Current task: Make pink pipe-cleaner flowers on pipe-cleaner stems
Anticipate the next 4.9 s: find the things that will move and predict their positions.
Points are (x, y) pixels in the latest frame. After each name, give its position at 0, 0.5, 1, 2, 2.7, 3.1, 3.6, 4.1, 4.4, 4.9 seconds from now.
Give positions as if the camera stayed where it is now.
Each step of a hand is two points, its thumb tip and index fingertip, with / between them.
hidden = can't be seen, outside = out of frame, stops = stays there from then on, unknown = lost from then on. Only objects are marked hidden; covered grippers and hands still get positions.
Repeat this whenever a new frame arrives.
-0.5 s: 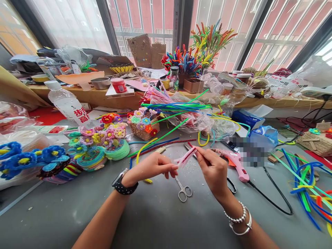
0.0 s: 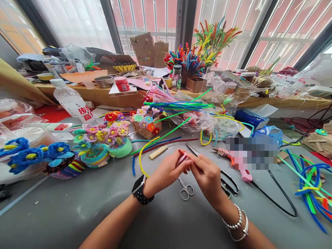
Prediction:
pink pipe-cleaner flower with dark red stem: (183, 160) (185, 156) (183, 159) (184, 161) (187, 160) (189, 167) (191, 170) (189, 166) (187, 169) (185, 171)
left hand: (190, 160)/(190, 161) (184, 155)/(187, 161) (182, 156)/(181, 164) (184, 162)/(180, 165) (181, 163)/(181, 167) (186, 169)/(184, 173) (187, 171)/(184, 176) (187, 167)/(185, 172) (189, 164)/(183, 175) (187, 172)/(178, 176)
right hand: (190, 161)/(185, 153) (190, 160)/(188, 161) (188, 163)/(184, 151) (189, 162)/(185, 162) (193, 156)/(191, 170) (190, 161)/(195, 172) (190, 162)/(190, 175) (188, 170)/(192, 173) (187, 171)/(191, 173) (185, 173)/(185, 173)

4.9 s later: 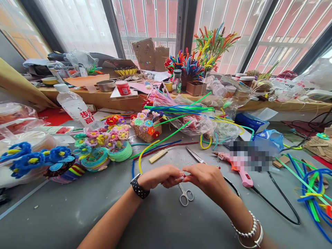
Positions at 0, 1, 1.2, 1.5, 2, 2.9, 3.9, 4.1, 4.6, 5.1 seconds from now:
pink pipe-cleaner flower with dark red stem: (185, 176) (179, 163) (177, 159) (178, 156) (177, 157) (178, 156) (177, 158) (176, 156) (181, 158) (178, 157)
left hand: (187, 177)/(177, 181) (184, 172)/(183, 171) (185, 166)/(178, 171) (185, 159)/(179, 166) (183, 161)/(185, 162) (184, 160)/(183, 165) (185, 163)/(179, 171) (185, 161)/(178, 170) (185, 169)/(189, 160) (186, 164)/(183, 166)
right hand: (185, 178)/(185, 178) (186, 174)/(190, 180) (184, 173)/(189, 180) (182, 170)/(182, 169) (185, 168)/(185, 174) (183, 173)/(181, 174) (182, 170)/(181, 176) (181, 171)/(180, 175) (188, 164)/(185, 175) (187, 164)/(183, 174)

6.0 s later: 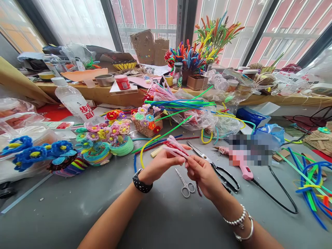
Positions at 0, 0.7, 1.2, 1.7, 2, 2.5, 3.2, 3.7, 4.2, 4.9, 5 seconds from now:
pink pipe-cleaner flower with dark red stem: (182, 152) (180, 150) (179, 149) (181, 152) (186, 163) (186, 159) (176, 150) (183, 157) (187, 161) stops
left hand: (186, 160)/(189, 151) (186, 152)/(182, 157) (186, 152)/(180, 156) (181, 148)/(180, 151) (191, 162)/(189, 165) (191, 160)/(190, 163) (179, 146)/(177, 149) (188, 156)/(184, 160) (188, 156)/(185, 159) (187, 153)/(181, 149) (187, 153)/(181, 149)
right hand: (187, 158)/(186, 169) (188, 157)/(184, 166) (188, 159)/(185, 166) (185, 159)/(181, 167) (191, 156)/(190, 157) (193, 153)/(194, 159) (191, 154)/(191, 158) (188, 160)/(186, 164) (186, 162)/(187, 167) stops

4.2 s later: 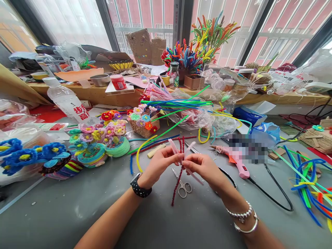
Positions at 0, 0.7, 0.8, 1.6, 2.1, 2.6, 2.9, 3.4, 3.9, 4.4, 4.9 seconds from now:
pink pipe-cleaner flower with dark red stem: (183, 162) (183, 163) (182, 163) (198, 147) (182, 164) (185, 168) (187, 168) (185, 168) (184, 169) (176, 153) (180, 159)
left hand: (184, 156)/(181, 159) (182, 153)/(177, 150) (182, 153)/(177, 150) (186, 156)/(188, 159) (183, 157)/(181, 156) (187, 161)/(184, 167) (190, 162)/(186, 162) (190, 167)/(190, 168) (189, 168)/(186, 168) (177, 148)/(177, 149) (185, 157)/(182, 158)
right hand: (182, 163)/(183, 168) (181, 162)/(186, 168) (181, 162)/(185, 169) (201, 144)/(202, 151) (179, 166)/(184, 173) (187, 156)/(187, 160) (190, 153)/(190, 156) (192, 155)/(195, 155) (198, 160)/(201, 160) (195, 149)/(197, 149) (192, 153)/(191, 148)

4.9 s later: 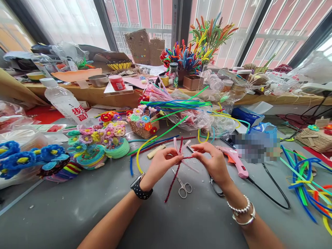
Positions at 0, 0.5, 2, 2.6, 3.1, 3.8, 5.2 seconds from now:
pink pipe-cleaner flower with dark red stem: (181, 160) (180, 157) (192, 160) (189, 162) (187, 166) (187, 166) (185, 154)
left hand: (185, 157)/(182, 159) (182, 153)/(179, 153) (190, 167)/(189, 152) (186, 156)/(190, 155) (188, 160)/(188, 165) (188, 161)/(188, 172) (190, 164)/(190, 155)
right hand: (193, 153)/(192, 149) (193, 151)/(191, 148) (197, 148)/(196, 151) (193, 153)/(190, 157) (196, 150)/(188, 160) (185, 163)/(189, 170) (197, 148)/(194, 146)

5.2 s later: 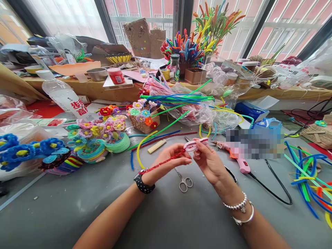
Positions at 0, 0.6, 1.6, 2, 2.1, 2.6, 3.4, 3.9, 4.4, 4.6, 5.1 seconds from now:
pink pipe-cleaner flower with dark red stem: (186, 149) (177, 154) (185, 148) (182, 146) (186, 150) (191, 152) (191, 152) (194, 146) (185, 134) (181, 129) (181, 128)
left hand: (191, 158)/(190, 149) (187, 159)/(182, 161) (185, 148)/(191, 148) (185, 149)/(188, 151) (188, 152)/(189, 160) (193, 160)/(190, 167) (190, 155)/(188, 167) (188, 154)/(186, 163) (174, 143)/(175, 146) (168, 138)/(170, 136) (166, 136)/(169, 135)
right hand: (197, 143)/(194, 141) (188, 153)/(192, 132) (182, 157)/(180, 168) (185, 154)/(185, 156) (187, 152)/(185, 149) (192, 147)/(190, 153) (192, 147)/(190, 149) (197, 142)/(195, 144) (206, 158)/(207, 154) (221, 178)/(220, 175) (218, 174)/(223, 177)

